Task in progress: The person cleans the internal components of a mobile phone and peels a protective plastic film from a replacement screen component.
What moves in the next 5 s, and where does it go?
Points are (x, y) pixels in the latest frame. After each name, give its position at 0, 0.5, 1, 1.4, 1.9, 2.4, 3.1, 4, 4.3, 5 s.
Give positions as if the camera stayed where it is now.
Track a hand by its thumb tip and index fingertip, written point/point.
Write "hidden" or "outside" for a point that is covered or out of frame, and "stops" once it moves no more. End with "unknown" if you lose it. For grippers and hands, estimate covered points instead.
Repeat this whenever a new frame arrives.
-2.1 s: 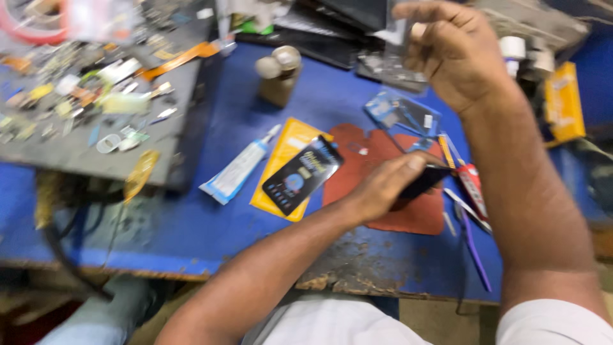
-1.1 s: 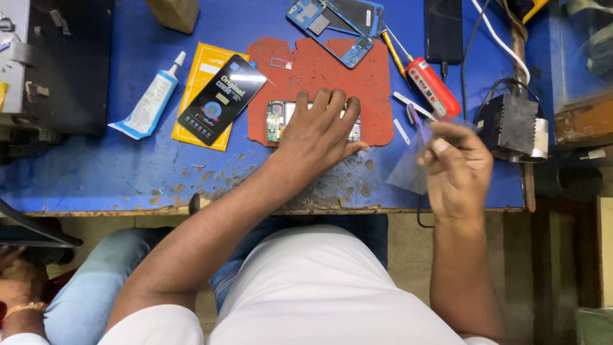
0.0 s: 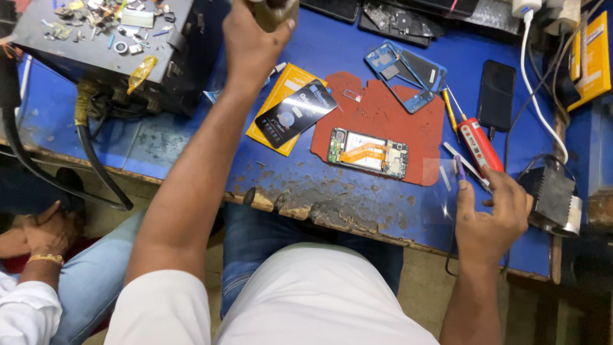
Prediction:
solvent bottle with metal flip lid: (272, 11) (303, 15) (357, 21) (329, 160) (252, 170) (242, 169) (202, 149) (205, 168) (252, 176) (330, 161)
clear plastic film sheet: (440, 190) (440, 190) (440, 190) (440, 190) (440, 190) (440, 190) (440, 190) (440, 190) (440, 190) (449, 163)
right hand: (463, 184)/(483, 170) (448, 176)/(462, 164) (438, 176)/(455, 161) (339, 176)/(348, 135) (262, 174)/(259, 150) (241, 169)/(247, 145) (221, 100)/(224, 105) (381, 152)/(373, 137) (423, 142)/(421, 131) (443, 172)/(466, 156)

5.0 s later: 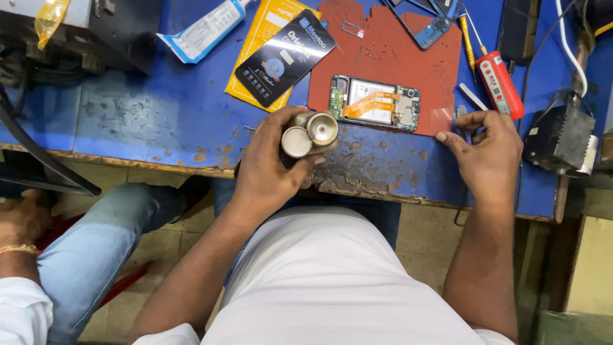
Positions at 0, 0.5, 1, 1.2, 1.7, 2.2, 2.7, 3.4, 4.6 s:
clear plastic film sheet: (443, 127) (437, 123) (360, 146) (361, 144) (350, 148) (340, 151) stops
left hand: (318, 159)/(300, 112) (331, 144)/(316, 102) (335, 147)/(320, 109) (335, 147)/(320, 110) (334, 148)/(321, 110) (332, 148)/(322, 108) (334, 150)/(320, 106) (325, 157)/(309, 98) (326, 160)/(312, 101)
right hand: (438, 137)/(464, 119) (437, 130)/(464, 103) (374, 143)/(365, 128) (371, 137)/(366, 124) (354, 142)/(346, 126) (343, 145)/(328, 127) stops

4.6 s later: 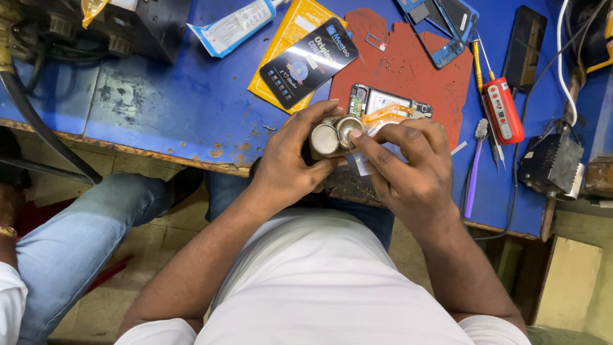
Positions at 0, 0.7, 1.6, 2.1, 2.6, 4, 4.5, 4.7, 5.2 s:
opened phone with black screen: (390, 108) (390, 108) (390, 108) (390, 108) (392, 113) (437, 47) (435, 47) (441, 47) (453, 50)
solvent bottle with metal flip lid: (340, 135) (353, 76) outside stops
clear plastic film sheet: (362, 156) (393, 80) hidden hidden outside (492, 32) stops
left hand: (340, 162)/(334, 103) (354, 102)/(348, 32) outside (390, 90)/(396, 76) (404, 145)/(428, 107) outside/(447, 18) outside/(446, 19) outside/(450, 16) outside/(458, 17)
right hand: (363, 153)/(354, 132) (394, 91)/(379, 72) unknown

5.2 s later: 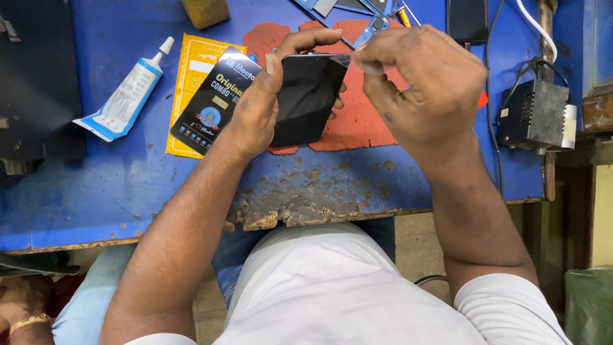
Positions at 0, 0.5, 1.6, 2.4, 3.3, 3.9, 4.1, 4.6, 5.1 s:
opened phone with black screen: (308, 100) (302, 108) (298, 112) (299, 111) (303, 112) (304, 112) (308, 110) (305, 112) (308, 107)
clear plastic film sheet: (352, 60) (346, 72) (328, 80) (322, 82) (309, 77) (314, 79) (317, 77) (316, 80) (397, 64)
left hand: (264, 55)/(329, 39) (259, 71)/(335, 46) (269, 74)/(332, 52) (275, 72)/(335, 54) (281, 75)/(337, 48) (289, 73)/(339, 49) (292, 74)/(342, 51) (290, 75)/(341, 50) (278, 71)/(335, 46)
right hand: (364, 59)/(371, 57) (371, 68)/(365, 68) (344, 82)/(343, 77) (341, 82)/(336, 77) (341, 82)/(328, 74) (344, 81)/(329, 72) (346, 79)/(332, 74) (339, 79)/(328, 72) (388, 68)/(377, 64)

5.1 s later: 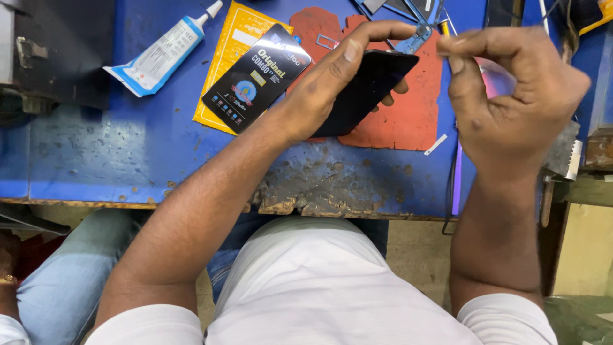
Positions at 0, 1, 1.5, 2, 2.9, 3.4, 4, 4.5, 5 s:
opened phone with black screen: (366, 92) (372, 89) (371, 91) (374, 91) (371, 94) (374, 86) (386, 79) (385, 80) (390, 95)
left hand: (353, 48)/(402, 36) (357, 62)/(399, 48) (358, 66)/(395, 49) (360, 64)/(395, 45) (354, 54)/(401, 26) (359, 60)/(411, 37) (365, 66)/(413, 42) (366, 73)/(413, 48) (367, 85)/(425, 56)
right hand: (456, 67)/(450, 60) (408, 113)/(408, 75) (413, 115)/(409, 77) (411, 115)/(411, 74) (416, 116)/(440, 81) (365, 123)/(378, 79) (363, 125)/(377, 76) (366, 122)/(383, 82) (389, 126)/(397, 99)

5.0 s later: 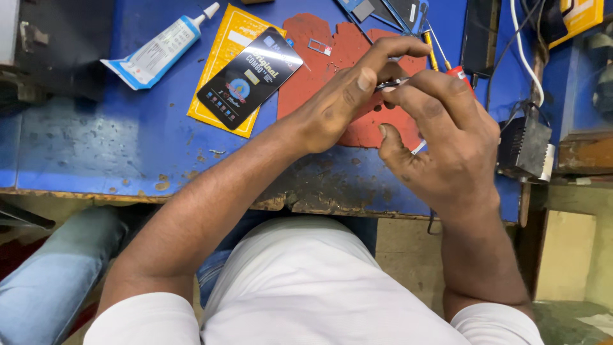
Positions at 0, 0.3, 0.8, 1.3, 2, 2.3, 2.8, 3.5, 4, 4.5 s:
opened phone with black screen: (385, 89) (389, 91) (395, 92) (399, 90) (406, 91) (412, 87) (411, 92) (411, 92) (405, 90) (395, 86)
left hand: (366, 77)/(416, 55) (369, 82)/(416, 58) (377, 87)/(417, 60) (381, 75)/(419, 65) (386, 86)/(405, 75) (390, 92)/(397, 98) (388, 97)/(380, 113) (389, 98)/(377, 117) (381, 97)/(375, 112) (372, 85)/(381, 101)
right hand: (384, 120)/(392, 91) (383, 127)/(386, 95) (397, 123)/(383, 97) (421, 109)/(414, 95) (438, 96)/(436, 87) (445, 97)/(435, 86) (427, 100)/(415, 97) (434, 99)/(417, 92) (462, 87)/(450, 80) (429, 90)/(414, 73)

